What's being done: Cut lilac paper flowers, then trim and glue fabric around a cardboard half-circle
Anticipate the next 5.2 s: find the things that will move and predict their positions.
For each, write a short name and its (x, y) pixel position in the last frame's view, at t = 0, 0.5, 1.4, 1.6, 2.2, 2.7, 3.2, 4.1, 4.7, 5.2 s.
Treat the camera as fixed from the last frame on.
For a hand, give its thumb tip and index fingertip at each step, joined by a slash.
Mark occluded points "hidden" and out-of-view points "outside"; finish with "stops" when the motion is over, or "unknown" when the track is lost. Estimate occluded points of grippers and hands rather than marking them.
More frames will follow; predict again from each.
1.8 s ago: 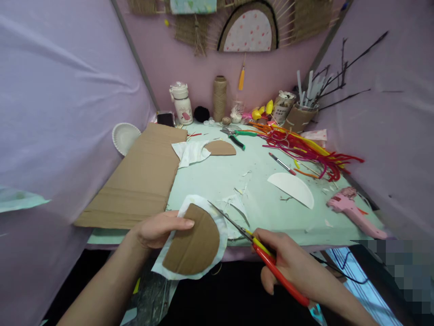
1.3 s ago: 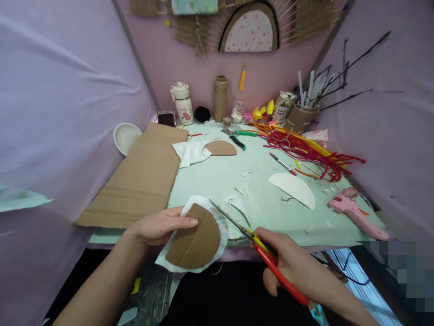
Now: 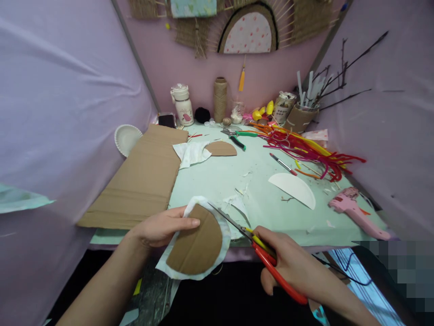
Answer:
cardboard half-circle with fabric backing: (196, 240) (196, 242) (196, 240) (196, 241) (197, 242) (195, 241) (197, 244) (196, 245) (197, 248) (197, 249)
left hand: (199, 222)/(211, 218) (199, 226)/(211, 220) (199, 221)/(211, 217) (199, 223)/(212, 218) (201, 224)/(214, 221) (200, 222)/(213, 219) (202, 225)/(217, 221) (203, 225)/(218, 222) (204, 226)/(219, 223) (205, 229)/(220, 225)
right hand: (259, 281)/(261, 257) (259, 276)/(262, 259) (262, 275)/(264, 260) (261, 278)/(264, 259) (260, 271)/(262, 259) (261, 268)/(264, 261) (261, 275)/(262, 258) (257, 268)/(263, 260) (255, 275)/(261, 254) (259, 271)/(261, 259)

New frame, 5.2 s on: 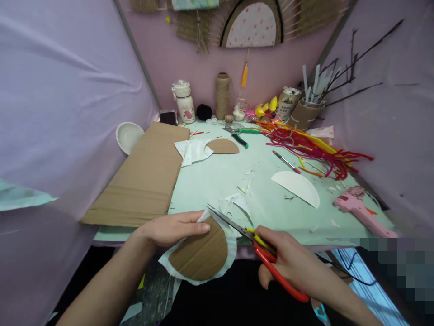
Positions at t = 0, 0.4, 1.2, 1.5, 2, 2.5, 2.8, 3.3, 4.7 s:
cardboard half-circle with fabric backing: (200, 247) (199, 248) (203, 189) (200, 185) (219, 208) (215, 208) (216, 202) (211, 195) (184, 172)
red and yellow scissors: (253, 238) (255, 240) (236, 165) (236, 164) (231, 166) stops
left hand: (208, 227)/(223, 224) (209, 228)/(224, 225) (190, 173)/(196, 165) (190, 177)/(191, 164) (213, 194)/(211, 173) (212, 191)/(211, 174) (204, 186)/(203, 169) (206, 181)/(201, 167) (178, 174)/(174, 162)
right hand: (262, 270)/(264, 258) (262, 267)/(266, 260) (237, 170)/(244, 171) (234, 172)/(235, 172) (212, 166)/(218, 177) (211, 175)/(215, 181) (223, 158)/(219, 172) (219, 164)/(217, 174) (272, 184)/(261, 178)

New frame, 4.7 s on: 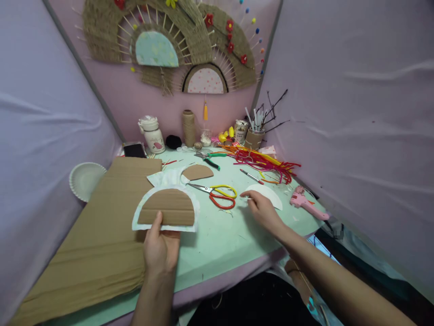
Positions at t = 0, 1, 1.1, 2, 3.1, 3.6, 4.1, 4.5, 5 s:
cardboard half-circle with fabric backing: (167, 208) (170, 212) (169, 212) (170, 213) (175, 212) (181, 209) (203, 209) (199, 210) (203, 212)
bunch of small twine and paper scraps: hidden (233, 189) (233, 190) (232, 214) (266, 209) hidden hidden hidden hidden
left hand: (162, 212)/(156, 200) (164, 213)/(157, 202) (163, 214)/(158, 202) (165, 214)/(161, 202) (173, 213)/(167, 201) (179, 212)/(173, 200) (199, 214)/(196, 201) (198, 214)/(193, 200) (185, 216)/(192, 201)
right hand: (248, 200)/(239, 197) (234, 190)/(230, 189) (233, 192)/(230, 192) (230, 212)/(231, 215) (274, 211)/(267, 212) unknown

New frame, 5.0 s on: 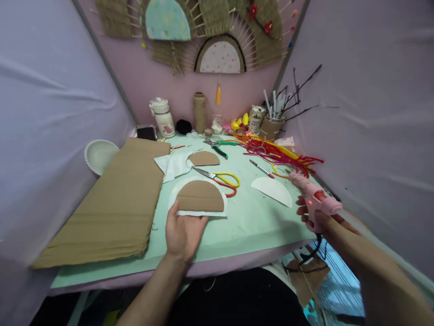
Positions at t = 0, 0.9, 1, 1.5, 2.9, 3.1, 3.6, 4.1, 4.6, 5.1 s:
cardboard half-circle with fabric backing: (200, 197) (209, 216) (210, 218) (209, 220) (201, 222) (193, 221) (173, 216) (163, 204) (163, 199) (163, 200)
red and yellow scissors: (216, 177) (216, 177) (216, 177) (216, 177) (216, 177) (215, 178) (223, 183) (257, 214) (252, 219) (249, 225)
pink hot glue gun: (315, 199) (264, 208) (262, 208) (258, 205) (301, 203) stops
left hand: (180, 198)/(190, 185) (209, 247)/(203, 217) (209, 256)/(211, 229) (224, 253)/(224, 219) (203, 220)/(189, 191) (191, 212)/(179, 190) (161, 206)/(156, 185) (160, 196)/(161, 165) (160, 187)/(163, 161) (157, 186)/(163, 166)
right hand: (310, 207)/(294, 202) (265, 215)/(258, 221) (263, 212)/(257, 220) (257, 209)/(252, 219) (250, 185)/(248, 176) (223, 182)/(224, 180) (228, 190)/(232, 187) (272, 239)/(263, 224) (255, 233)/(259, 229) (249, 240)/(257, 235)

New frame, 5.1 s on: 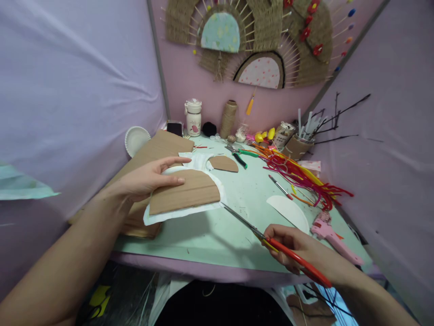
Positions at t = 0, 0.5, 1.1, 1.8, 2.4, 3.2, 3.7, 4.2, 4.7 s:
cardboard half-circle with fabric backing: (186, 192) (186, 193) (186, 194) (186, 195) (185, 195) (183, 191) (194, 167) (202, 174) (202, 176)
red and yellow scissors: (265, 239) (266, 240) (266, 240) (266, 242) (268, 245) (282, 246) (252, 250) (256, 251) (256, 253)
left hand: (188, 178)/(192, 161) (188, 180)/(192, 163) (187, 180)/(193, 163) (189, 182)/(194, 165) (187, 183)/(194, 165) (183, 177)/(187, 160) (184, 172)/(182, 156) (195, 177)/(197, 163) (195, 178)/(197, 163)
right hand: (267, 254)/(273, 252) (267, 256)/(272, 252) (268, 257)/(275, 254) (269, 261)/(275, 255) (270, 261)/(277, 258) (276, 263)/(291, 261) (251, 292)/(249, 259) (252, 277)/(258, 264) (252, 279)/(258, 266)

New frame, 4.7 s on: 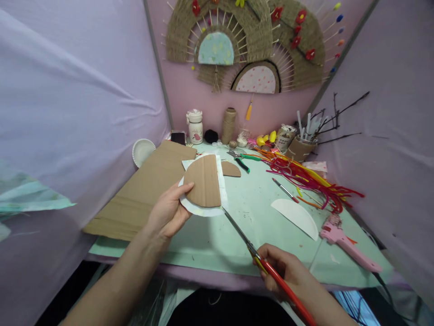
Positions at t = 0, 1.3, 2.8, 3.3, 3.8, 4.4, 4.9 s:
cardboard half-circle with fabric backing: (203, 183) (205, 185) (217, 212) (222, 215) (217, 219) stops
red and yellow scissors: (258, 258) (260, 260) (258, 185) stops
pink hot glue gun: (344, 242) (344, 242) hidden (340, 234) (311, 235) (251, 200) (242, 196)
left hand: (196, 185)/(198, 170) (197, 186)/(199, 173) (215, 211)/(213, 199) (217, 210)/(216, 197) (217, 230)/(200, 206) (226, 243)/(227, 223) (233, 252)/(227, 224)
right hand: (255, 285)/(262, 271) (261, 283)/(264, 273) (309, 217)/(310, 210) (341, 241)/(343, 238) (308, 235)/(295, 237) (253, 202)/(244, 209) (237, 201)/(238, 211)

